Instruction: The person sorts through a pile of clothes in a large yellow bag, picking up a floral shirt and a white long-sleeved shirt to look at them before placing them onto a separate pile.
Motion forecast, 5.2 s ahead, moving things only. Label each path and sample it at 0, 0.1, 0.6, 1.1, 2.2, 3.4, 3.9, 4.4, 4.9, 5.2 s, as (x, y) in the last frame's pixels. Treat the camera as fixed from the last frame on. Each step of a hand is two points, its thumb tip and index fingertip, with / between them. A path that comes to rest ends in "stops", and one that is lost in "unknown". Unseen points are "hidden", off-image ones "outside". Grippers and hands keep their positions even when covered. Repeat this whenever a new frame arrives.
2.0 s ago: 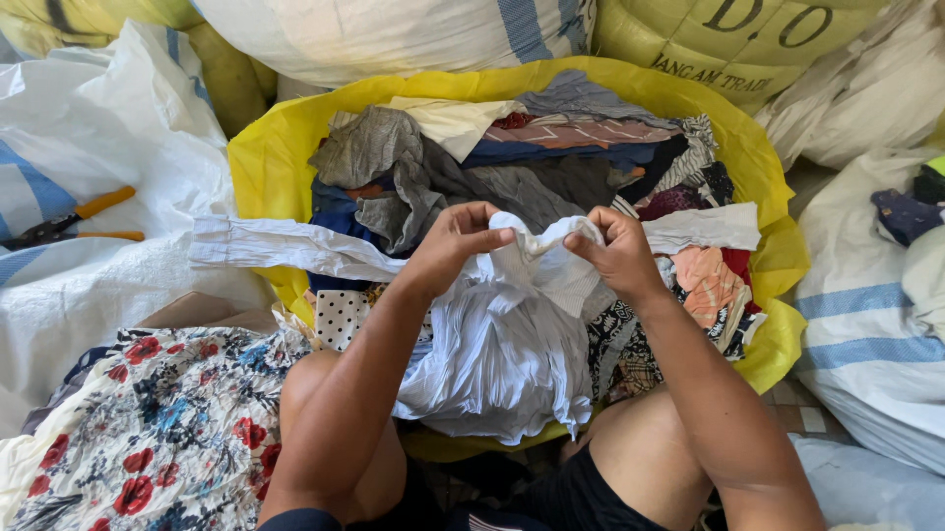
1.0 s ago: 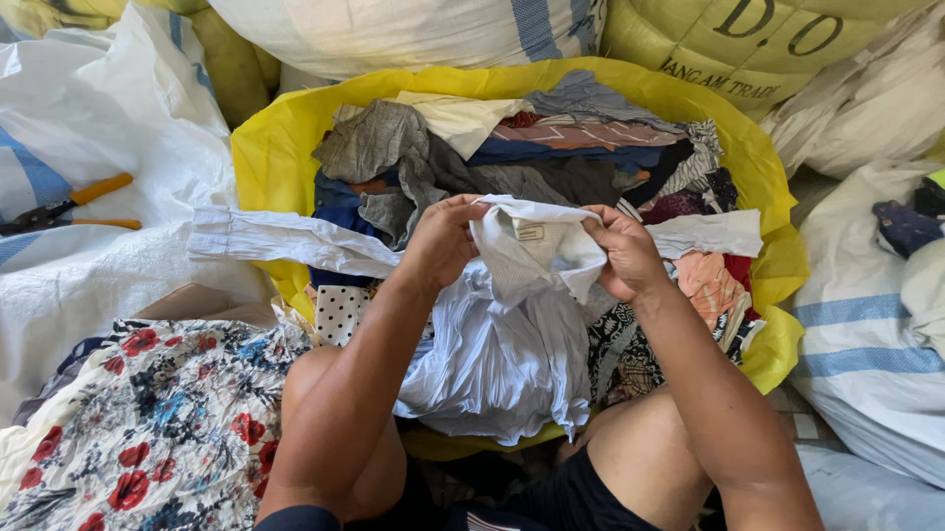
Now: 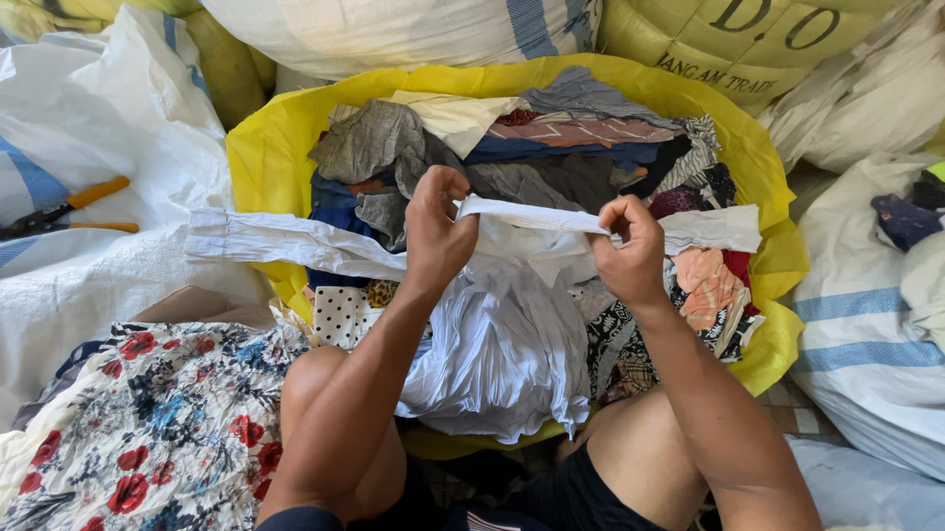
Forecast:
white long-sleeved collared shirt: (499, 324) (499, 322) (498, 319) (551, 284) (485, 319) (485, 321) (481, 351) stops
left hand: (472, 213)/(468, 192) (475, 203)/(473, 180) (507, 251)/(489, 237) (386, 213)/(399, 194) (487, 291)/(490, 272) (499, 283)/(495, 274) (502, 291)/(499, 285) (510, 291)/(508, 293) (523, 299)/(513, 295) (525, 304)/(517, 294)
right hand: (587, 234)/(603, 227) (600, 234)/(609, 219) (560, 297)/(572, 266) (816, 257)/(819, 260) (531, 285)/(534, 275) (523, 269)/(524, 268) (508, 309)/(506, 302) (518, 301)/(514, 293) (506, 299)/(507, 292) (509, 299)/(510, 294)

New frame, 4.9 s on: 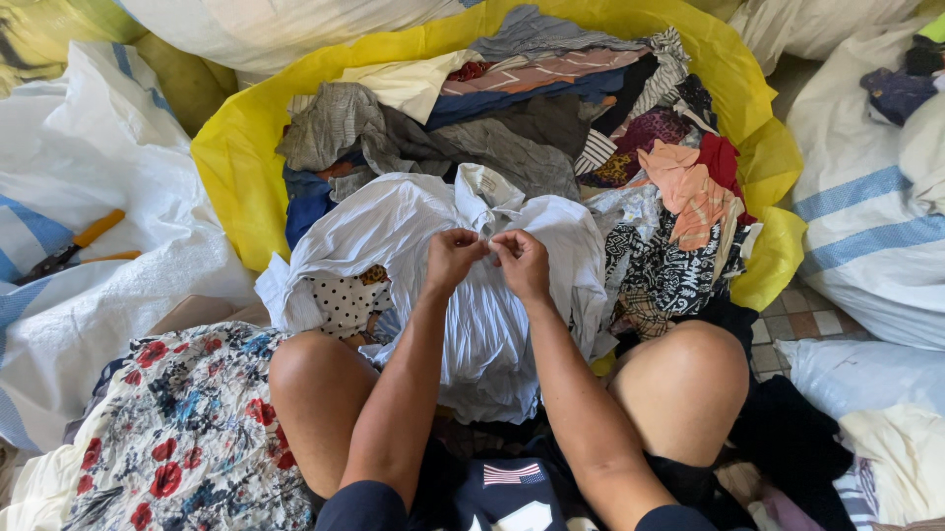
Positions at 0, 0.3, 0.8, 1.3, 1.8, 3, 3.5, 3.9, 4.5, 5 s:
white long-sleeved collared shirt: (478, 302) (478, 302) (478, 305) (477, 305) (477, 305) (476, 306) (474, 295) (468, 279) (461, 271) (459, 276)
left hand: (504, 240)/(494, 239) (508, 245)/(498, 238) (503, 249)/(503, 239) (500, 250)/(502, 242) (506, 240)/(501, 232) (489, 237)/(493, 236) (470, 217)/(470, 213) (460, 225)/(459, 214) (487, 211)/(489, 221) (490, 206)/(491, 215)
right hand: (487, 243)/(487, 236) (491, 243)/(491, 238) (498, 249)/(490, 237) (495, 253)/(491, 221) (496, 245)/(503, 212) (487, 237)/(488, 236) (505, 240)/(505, 223) (526, 183)/(528, 176) (557, 155)/(561, 148) (493, 209)/(482, 209)

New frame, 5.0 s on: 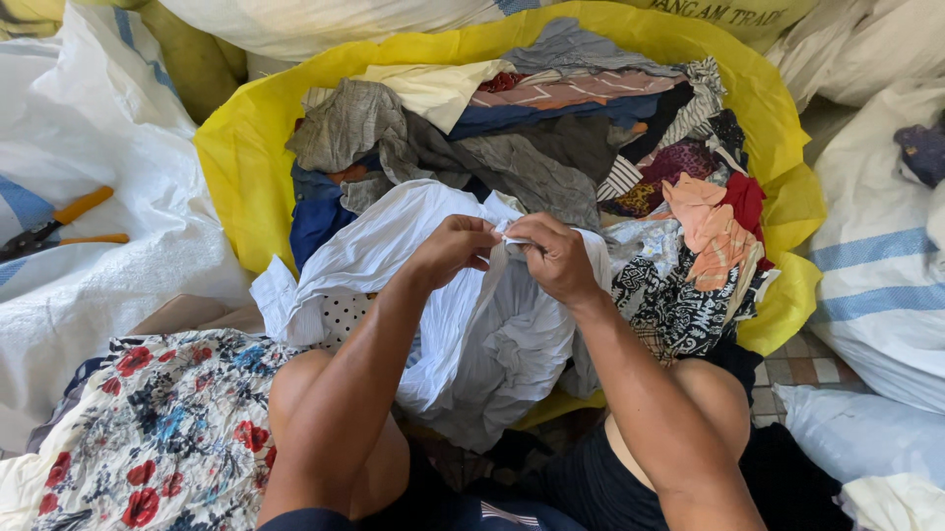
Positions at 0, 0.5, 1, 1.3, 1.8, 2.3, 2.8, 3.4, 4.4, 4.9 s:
left hand: (512, 236)/(511, 246) (523, 260)/(516, 250) (514, 244)/(516, 236) (498, 237)/(498, 227) (477, 229)/(478, 218) (493, 274)/(495, 264) (497, 257)/(497, 261) (509, 243)/(509, 253) (506, 250)/(508, 245) (491, 242)/(493, 234)
right hand: (515, 241)/(504, 241) (512, 261)/(510, 258) (512, 244)/(511, 234) (537, 249)/(528, 232) (573, 229)/(554, 220) (596, 199)/(600, 183) (613, 192)/(617, 184) (526, 246)/(509, 249) (518, 257)/(514, 244) (528, 246)/(519, 240)

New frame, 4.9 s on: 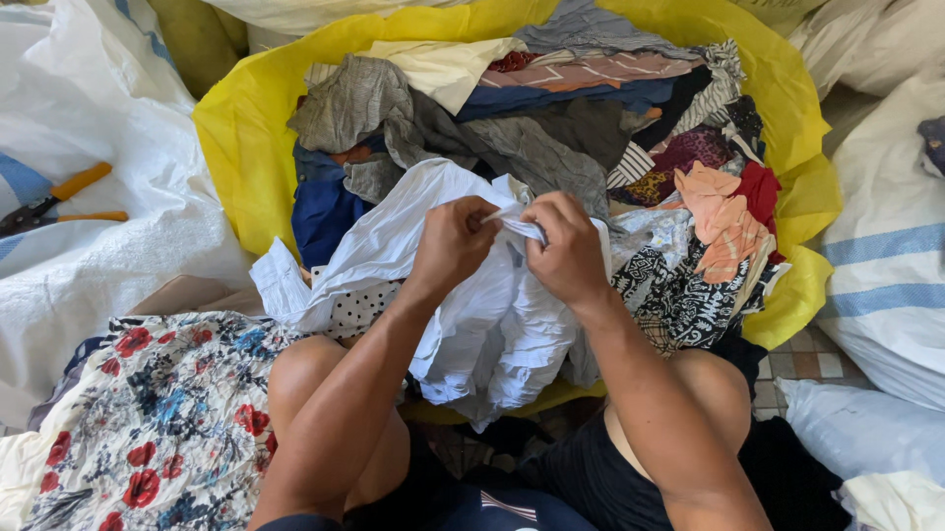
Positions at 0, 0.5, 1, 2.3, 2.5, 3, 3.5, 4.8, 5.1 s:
white long-sleeved collared shirt: (481, 307) (481, 299) (480, 299) (482, 291) (481, 289) (479, 291) (489, 289) (485, 301) (486, 300)
left hand: (499, 232)/(501, 224) (487, 221)/(491, 212) (482, 227)/(486, 219) (463, 197)/(458, 194) (467, 196)/(460, 192) (493, 222)/(485, 216) (510, 267)/(507, 267) (523, 260)/(518, 251) (519, 250)/(515, 250)
right hand: (537, 237)/(528, 231) (508, 260)/(524, 243) (535, 234)/(531, 223) (585, 218)/(572, 202) (545, 254)/(547, 218) (577, 200)/(578, 191) (655, 182)/(652, 180) (524, 259)/(518, 260) (523, 255)/(518, 260)

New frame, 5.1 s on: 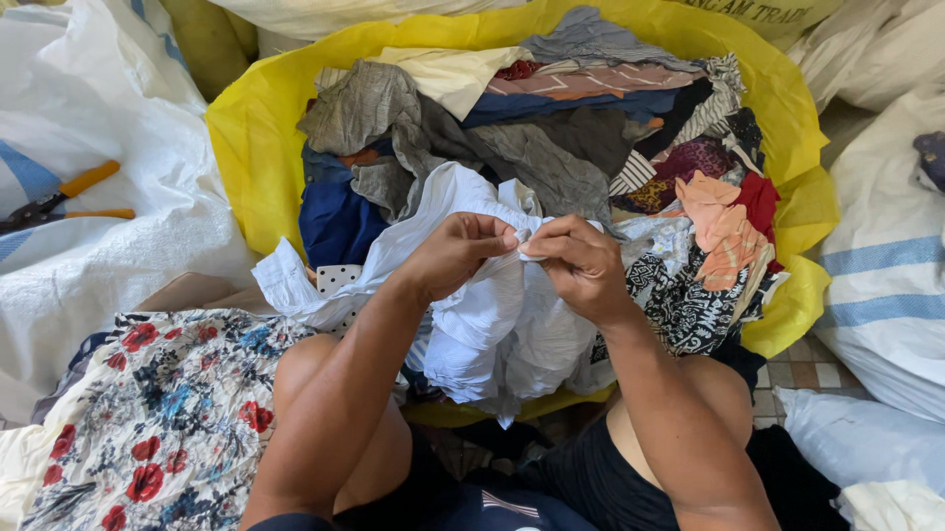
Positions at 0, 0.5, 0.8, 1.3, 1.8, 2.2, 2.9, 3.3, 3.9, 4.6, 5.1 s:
white long-sleeved collared shirt: (490, 299) (488, 300) (495, 301) (495, 301) (492, 294) (505, 281) (491, 287) (489, 287) (492, 289) (498, 286) (494, 293)
left hand: (523, 251)/(519, 251) (532, 274)/(526, 259) (531, 262)/(529, 252) (531, 248)/(535, 240) (488, 203)/(491, 200) (455, 187)/(454, 183) (488, 203)/(488, 200) (488, 203)/(489, 198) (487, 204)/(489, 198) (516, 246)/(513, 242) (520, 243)/(517, 238)
right hand: (528, 255)/(523, 260) (526, 265)/(524, 265) (534, 257)/(532, 246) (542, 238)/(535, 241) (585, 260)/(572, 231) (640, 257)/(627, 228) (518, 251)/(530, 228) (514, 258)/(530, 235) (543, 225)/(549, 217) (664, 193)/(661, 190) (558, 249)/(566, 242)

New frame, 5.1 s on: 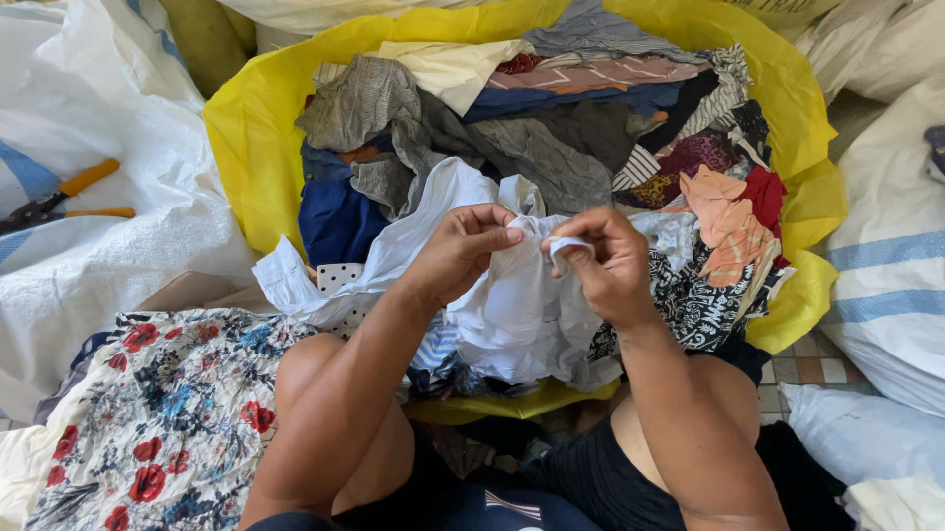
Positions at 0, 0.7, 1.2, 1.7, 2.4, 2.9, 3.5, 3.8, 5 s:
left hand: (522, 241)/(519, 236) (527, 250)/(527, 251) (538, 269)/(531, 258) (525, 248)/(534, 248) (505, 224)/(507, 222) (497, 224)/(501, 219) (490, 258)/(503, 250) (499, 248)/(504, 243) (511, 245)/(509, 242)
right hand: (561, 247)/(569, 240) (537, 258)/(530, 259) (533, 267)/(535, 268) (541, 254)/(536, 248) (539, 242)/(548, 240) (574, 217)/(584, 212) (629, 196)/(645, 202) (613, 200)/(632, 207) (629, 194)/(637, 197)

